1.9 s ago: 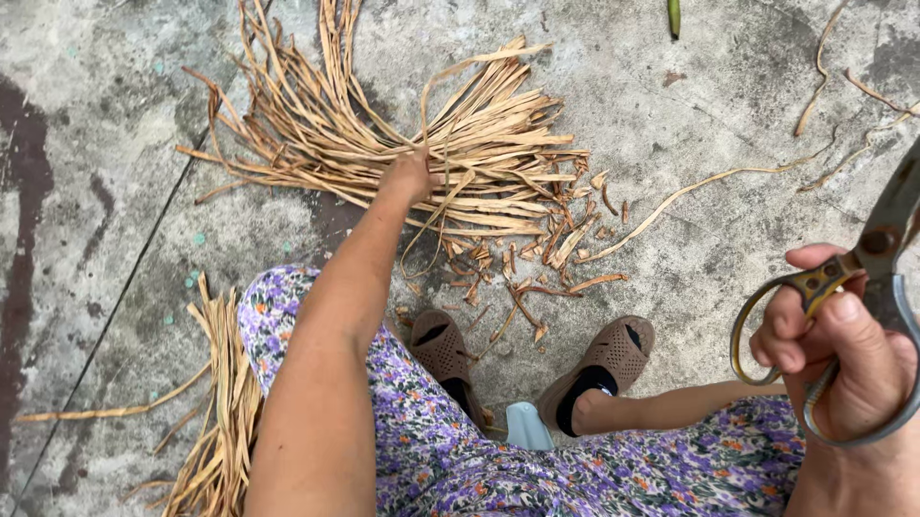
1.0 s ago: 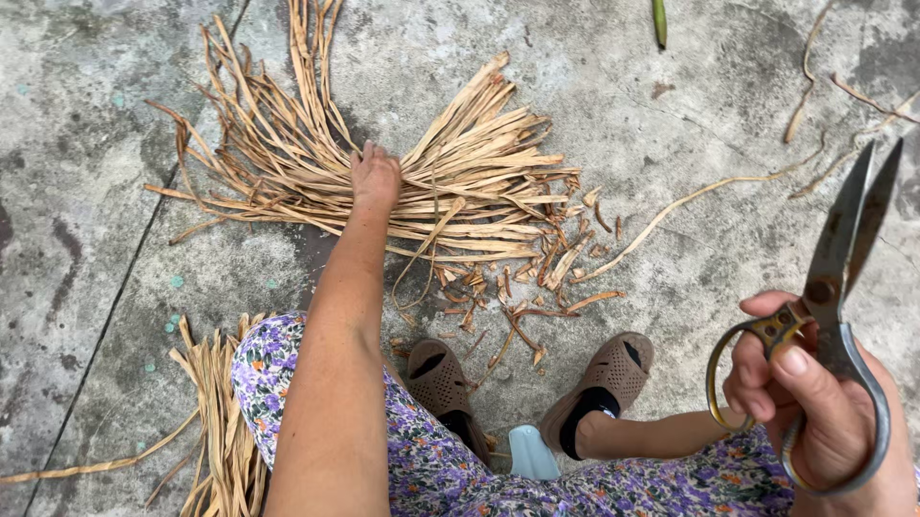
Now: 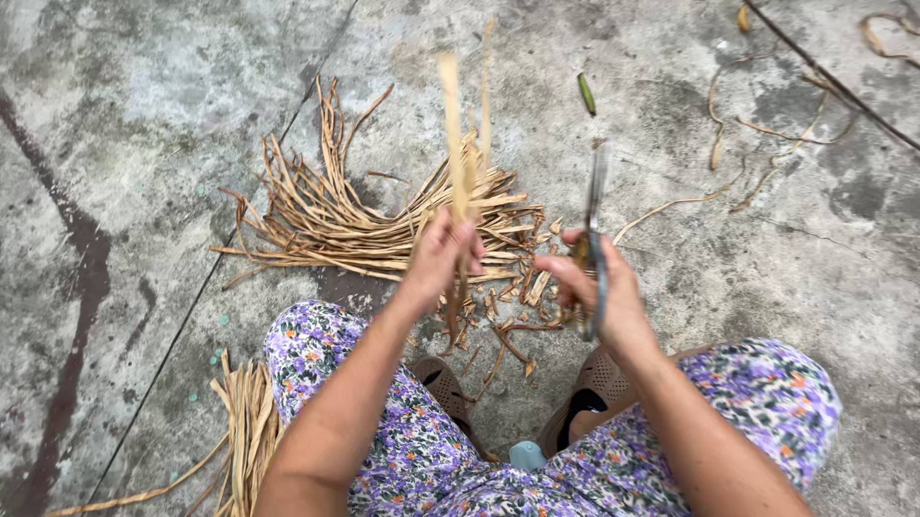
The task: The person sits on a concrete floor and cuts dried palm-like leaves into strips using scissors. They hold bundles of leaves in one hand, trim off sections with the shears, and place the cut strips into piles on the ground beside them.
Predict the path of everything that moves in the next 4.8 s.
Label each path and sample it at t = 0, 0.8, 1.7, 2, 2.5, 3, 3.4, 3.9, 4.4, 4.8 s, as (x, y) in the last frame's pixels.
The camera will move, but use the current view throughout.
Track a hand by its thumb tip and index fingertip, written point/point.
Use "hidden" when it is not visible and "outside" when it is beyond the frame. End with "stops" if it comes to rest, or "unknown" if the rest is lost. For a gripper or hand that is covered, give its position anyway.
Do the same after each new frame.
large metal scissors: (592, 244) (539, 294) (546, 276) (552, 282) (535, 285) (537, 287) (574, 274) (577, 272) (627, 249) (608, 242)
small bunch of dried leaf strips: (460, 215) (502, 253) (484, 277) (486, 279) (486, 281) (487, 284) (501, 290) (519, 290) (539, 317) (536, 331)
left hand: (470, 219)/(479, 223) (478, 216)/(505, 195) (490, 245)/(489, 236) (502, 255)/(498, 246) (502, 262)/(500, 253) (503, 262)/(502, 254) (520, 270)/(525, 264) (537, 288)/(548, 272) (563, 343)/(570, 310) (553, 351)/(570, 320)
right hand: (552, 262)/(564, 241) (508, 317)/(510, 291) (523, 306)/(536, 267) (517, 328)/(552, 259) (504, 337)/(543, 266) (511, 330)/(534, 278) (529, 307)/(550, 269) (544, 294)/(560, 259) (577, 279)/(600, 233) (573, 278)/(584, 235)

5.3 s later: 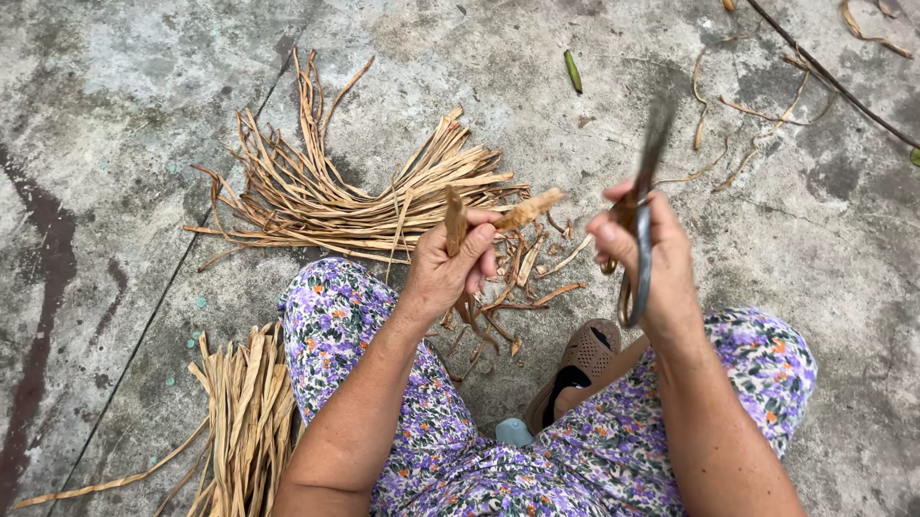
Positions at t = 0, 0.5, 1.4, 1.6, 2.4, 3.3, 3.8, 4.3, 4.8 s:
large metal scissors: (637, 208) (568, 252) (582, 247) (582, 247) (592, 220) (562, 243) (477, 333) (570, 233) (546, 241)
small bunch of dried leaf strips: (471, 258) (467, 250) (465, 244) (463, 247) (514, 249) (527, 278) (456, 256) (428, 235) (461, 236)
left hand: (486, 232)/(500, 222) (488, 229)/(499, 221) (498, 242)/(488, 208) (485, 234)/(490, 223) (524, 248)/(537, 250) (493, 195)/(524, 193) (431, 162)/(458, 150) (444, 178)/(464, 168) (483, 217)/(491, 210)
right hand: (595, 226)/(606, 198) (546, 285)/(549, 261) (552, 288)/(568, 242) (556, 285)/(572, 249) (547, 244)/(562, 206) (527, 283)/(532, 253) (492, 351)/(473, 325) (553, 275)/(560, 228) (535, 293)/(556, 233)

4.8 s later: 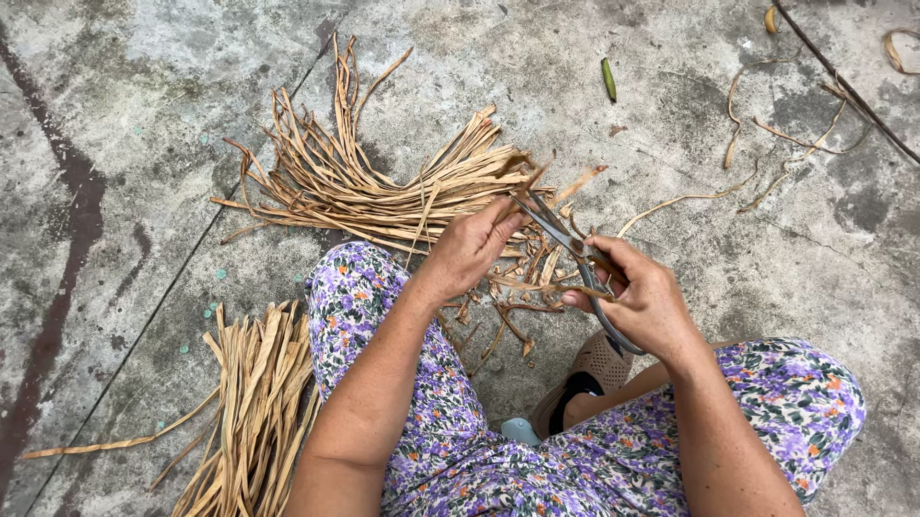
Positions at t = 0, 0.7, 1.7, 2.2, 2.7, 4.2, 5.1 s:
large metal scissors: (578, 251) (638, 238) (569, 238) (617, 226) (570, 252) (641, 227) (626, 200)
small bunch of dried leaf strips: (492, 237) (467, 236) (405, 251) (395, 249) (445, 233) hidden hidden
left hand: (517, 221)/(524, 214) (486, 200)/(506, 196) (388, 235)/(428, 257) (377, 222)/(415, 240) (464, 216)/(483, 223) (183, 382)/(158, 393) (359, 190)/(363, 195)
right hand: (561, 303)/(588, 244) (603, 273)/(625, 232) (589, 236)/(547, 232) (620, 232)/(590, 224) (542, 287)/(555, 242) (623, 239)/(616, 241) (605, 215)/(603, 218)

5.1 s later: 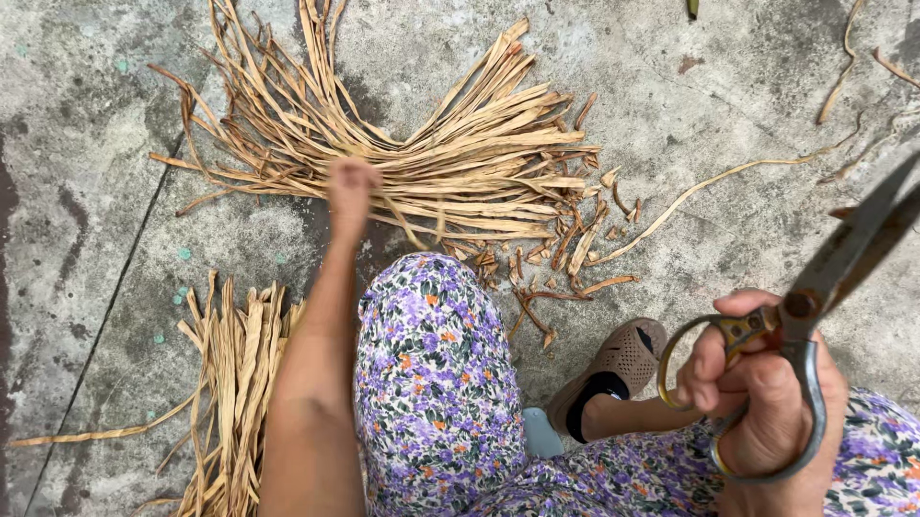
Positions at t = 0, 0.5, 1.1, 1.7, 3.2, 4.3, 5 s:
large metal scissors: (793, 319) (811, 318) (842, 345) (817, 344) (882, 390) (784, 367) (657, 391)
small bunch of dried leaf strips: hidden (350, 82) (441, 146) (238, 79) (639, 362) (596, 365) (491, 331)
left hand: (356, 158)/(361, 164) (352, 73)/(361, 64) (468, 156)/(458, 140) (236, 35)/(241, 28) (658, 395)/(660, 347) (618, 360)/(619, 338) (551, 342)/(550, 312)
right hand: (768, 359)/(733, 311) (804, 366)/(746, 313) (839, 394)/(764, 330) (821, 389)/(737, 325) (759, 400)/(827, 348) (680, 387)/(737, 334) (634, 448)/(625, 377)

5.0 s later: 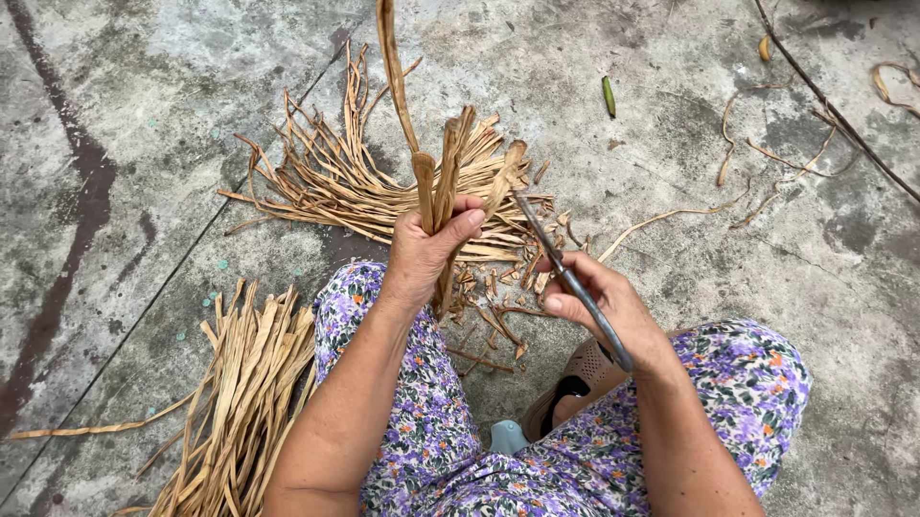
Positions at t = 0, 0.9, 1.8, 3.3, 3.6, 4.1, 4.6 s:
large metal scissors: (558, 266) (599, 233) (640, 227) (603, 238) (608, 239) (595, 243) (534, 265)
small bunch of dried leaf strips: (443, 215) (498, 242) (514, 273) (506, 274) (504, 268) (499, 262) (474, 251)
left hand: (481, 221)/(481, 206) (523, 262)/(529, 254) (527, 274)/(553, 292) (536, 286)/(541, 269) (536, 277)/(538, 268) (529, 263)/(530, 255) (503, 239)/(504, 232)
right hand: (543, 301)/(541, 270) (548, 265)/(570, 227) (573, 258)/(606, 216) (550, 275)/(579, 226) (551, 269)/(583, 223) (543, 269)/(573, 225) (498, 306)/(530, 248)

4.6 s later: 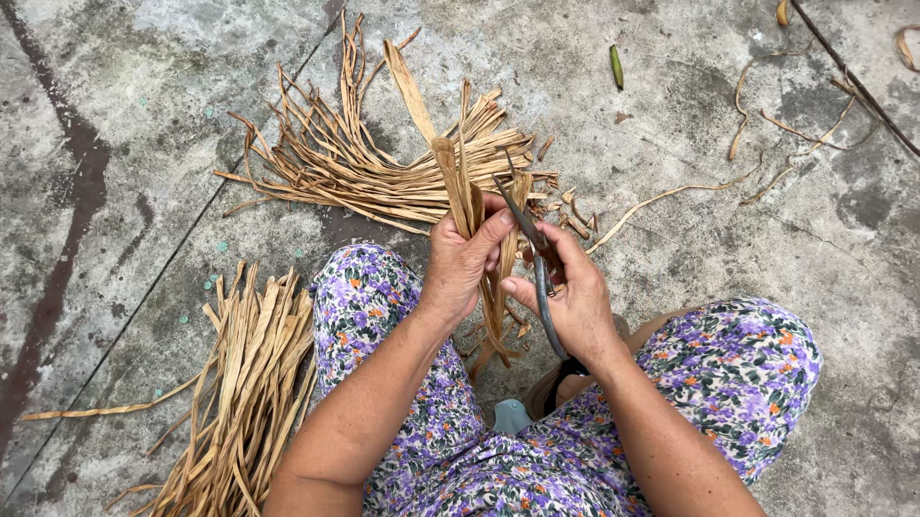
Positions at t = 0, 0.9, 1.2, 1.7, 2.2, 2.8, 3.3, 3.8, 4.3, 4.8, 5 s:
large metal scissors: (539, 244) (587, 227) (622, 217) (648, 208) (612, 216) (577, 243) (584, 240) (591, 237) (665, 198) (662, 202) (661, 209)
small bunch of dried leaf strips: (477, 230) (508, 239) (515, 240) (510, 242) (500, 232) (481, 225) (479, 216) (494, 217) (535, 266) (501, 261) (462, 251)
left hand: (508, 217)/(508, 209) (534, 234)/(541, 219) (539, 240)/(537, 236) (529, 241)/(535, 248) (528, 237)/(531, 212) (502, 237)/(506, 208) (500, 230)/(502, 210) (505, 232)/(507, 219) (546, 291)/(552, 273) (513, 242)/(522, 259) (473, 214)/(484, 227)
right hand: (502, 286)/(535, 226) (538, 251)/(558, 218) (564, 237)/(600, 202) (584, 232)/(618, 197) (563, 240)/(587, 204) (554, 282)/(557, 244) (556, 281)/(564, 244) (556, 259)/(568, 227) (605, 227)/(632, 188) (602, 230)/(632, 189) (597, 236)/(630, 197)

